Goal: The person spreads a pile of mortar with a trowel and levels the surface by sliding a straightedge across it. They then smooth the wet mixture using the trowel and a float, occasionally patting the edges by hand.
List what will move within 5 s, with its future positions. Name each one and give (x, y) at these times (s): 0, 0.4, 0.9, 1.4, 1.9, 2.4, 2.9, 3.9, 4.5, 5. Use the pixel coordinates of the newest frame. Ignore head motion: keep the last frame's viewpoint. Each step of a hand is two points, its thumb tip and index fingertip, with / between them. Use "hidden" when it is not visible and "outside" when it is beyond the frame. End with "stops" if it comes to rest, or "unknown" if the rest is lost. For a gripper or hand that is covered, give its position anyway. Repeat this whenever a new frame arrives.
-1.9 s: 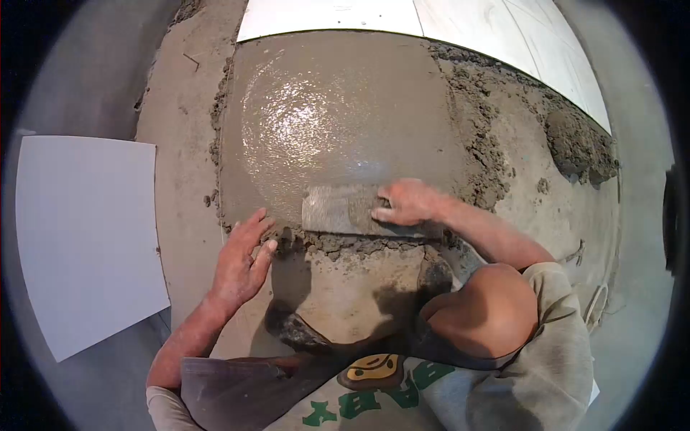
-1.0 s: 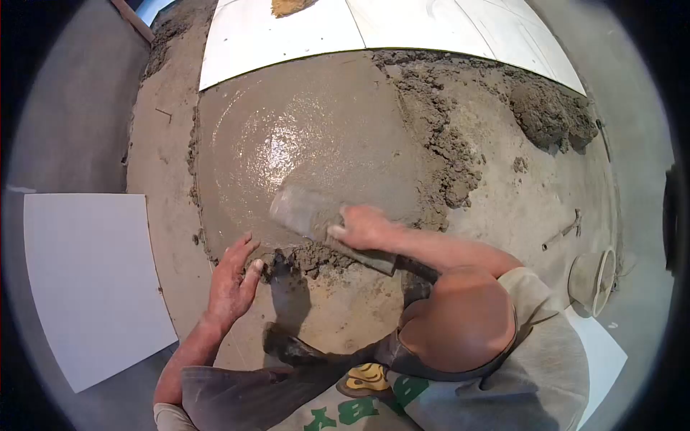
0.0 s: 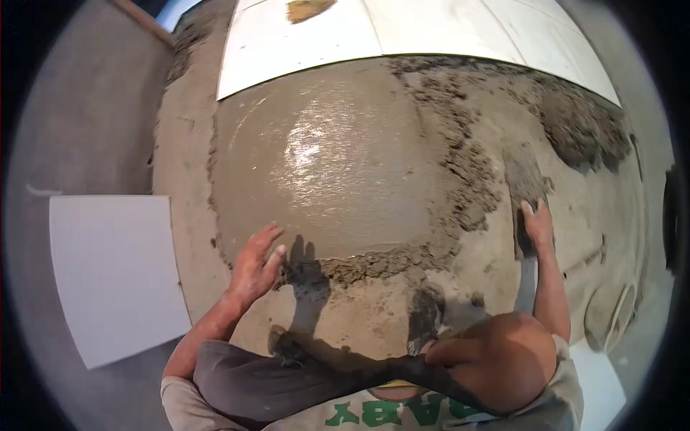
long rectangular trowel: (526, 200) (501, 211) (513, 180) (500, 183) (518, 151) (458, 166) (468, 156) (477, 164) (441, 138) (476, 149)
left hand: (282, 252)/(281, 231) (285, 252)/(284, 233) (282, 253)/(280, 234) (278, 255)/(277, 236) (276, 257)/(275, 239) (280, 253)/(278, 235) (275, 235)/(273, 215) (269, 231)/(269, 214) (275, 241)/(273, 224) (258, 245)/(254, 227)
right hand: (523, 202)/(533, 199) (506, 214)/(508, 219) (519, 184)/(519, 191) (512, 176)/(511, 186) (503, 163)/(518, 162) (462, 156)/(458, 168) (466, 141)/(469, 160) (482, 148)/(489, 167) (444, 125)/(442, 136) (490, 128)/(483, 145)

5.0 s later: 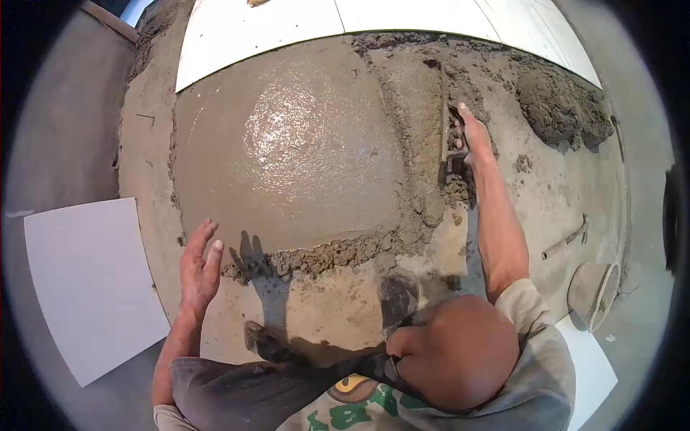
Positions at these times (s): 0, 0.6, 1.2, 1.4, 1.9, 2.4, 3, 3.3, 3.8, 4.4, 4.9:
long rectangular trowel: (445, 127) (449, 197) (446, 204) (490, 191) (507, 226) (520, 217) (507, 225) (499, 234) (499, 234) (499, 234) (505, 225)
left hand: (217, 244)/(212, 224) (216, 223)/(213, 201) (164, 242)/(164, 231) (154, 242)/(149, 229) (155, 252)/(145, 246) (165, 246)/(155, 235) (171, 257)/(167, 253) (177, 284)/(170, 276) (167, 299)/(160, 291) (177, 294)/(171, 285) (196, 278)/(188, 269)
right hand: (462, 105)/(454, 122) (463, 188)/(462, 199) (469, 194)/(460, 204) (513, 194)/(491, 189) (524, 224)/(509, 211) (535, 222)/(527, 227) (519, 215)/(536, 210) (434, 256)/(446, 238) (378, 197)/(387, 183) (517, 209)/(534, 205) (522, 221)/(532, 224)

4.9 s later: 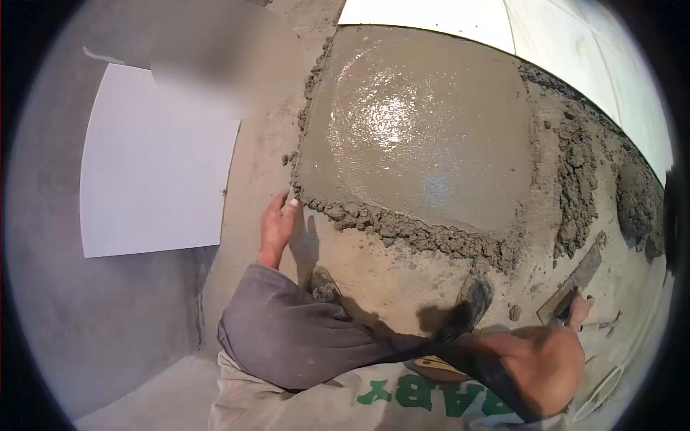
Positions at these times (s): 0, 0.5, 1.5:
long rectangular trowel: (572, 282) (572, 282) (580, 302)
left hand: (295, 201)/(287, 189) (314, 192)/(302, 177) (302, 191)/(287, 179)
right hand: (580, 288)/(584, 295) (569, 292)/(574, 294) (572, 315)/(573, 320)

